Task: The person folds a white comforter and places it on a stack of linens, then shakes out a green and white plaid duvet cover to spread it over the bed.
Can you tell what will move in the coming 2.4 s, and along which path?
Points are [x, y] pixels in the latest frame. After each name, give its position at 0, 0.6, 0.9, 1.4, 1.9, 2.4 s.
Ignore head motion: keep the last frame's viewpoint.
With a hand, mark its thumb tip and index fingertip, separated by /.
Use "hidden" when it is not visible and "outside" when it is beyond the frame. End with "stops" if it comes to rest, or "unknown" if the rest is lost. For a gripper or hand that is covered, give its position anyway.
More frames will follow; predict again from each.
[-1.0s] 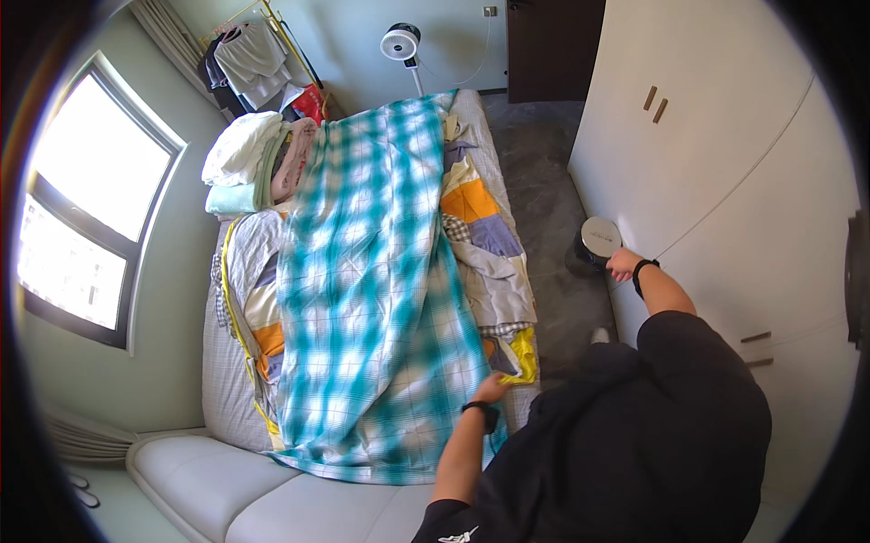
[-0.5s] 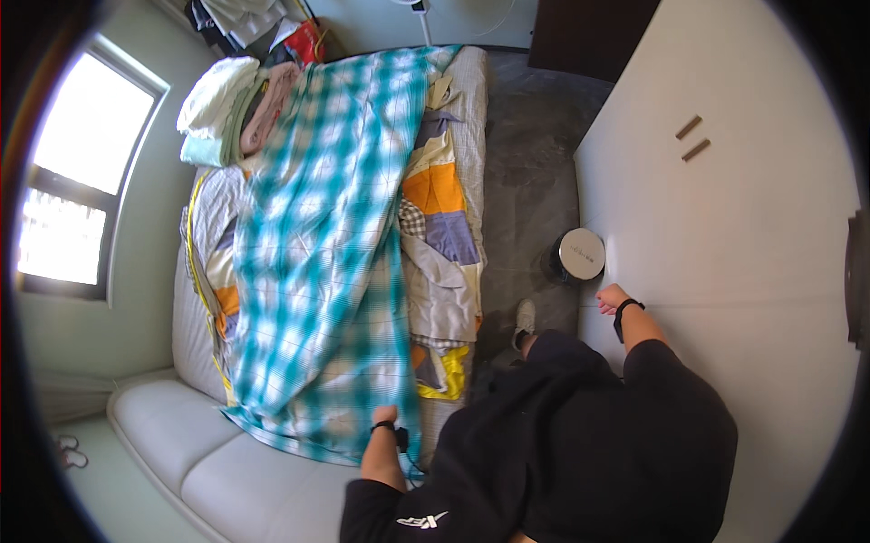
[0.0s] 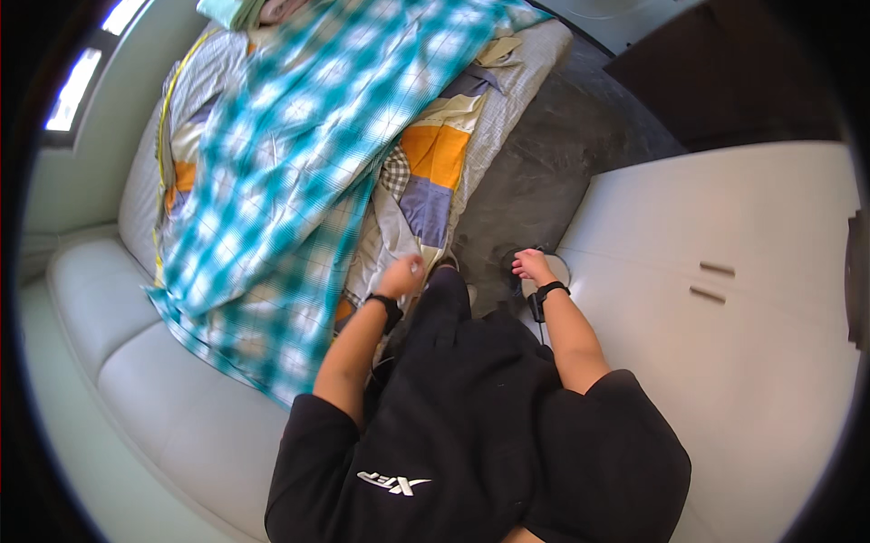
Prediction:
green and white plaid duvet cover: [299, 176] [299, 176] [328, 175] [355, 152] [358, 105] [358, 105]
left hand: [419, 268]/[417, 264] [408, 229]/[402, 232] [374, 218]/[372, 221] [470, 242]/[466, 246] [508, 107]/[501, 112] [522, 54]/[514, 61]
right hand: [518, 254]/[517, 258] [601, 248]/[601, 252] [597, 229]/[596, 234] [592, 155]/[592, 160] [595, 147]/[595, 152] [601, 60]/[600, 65]

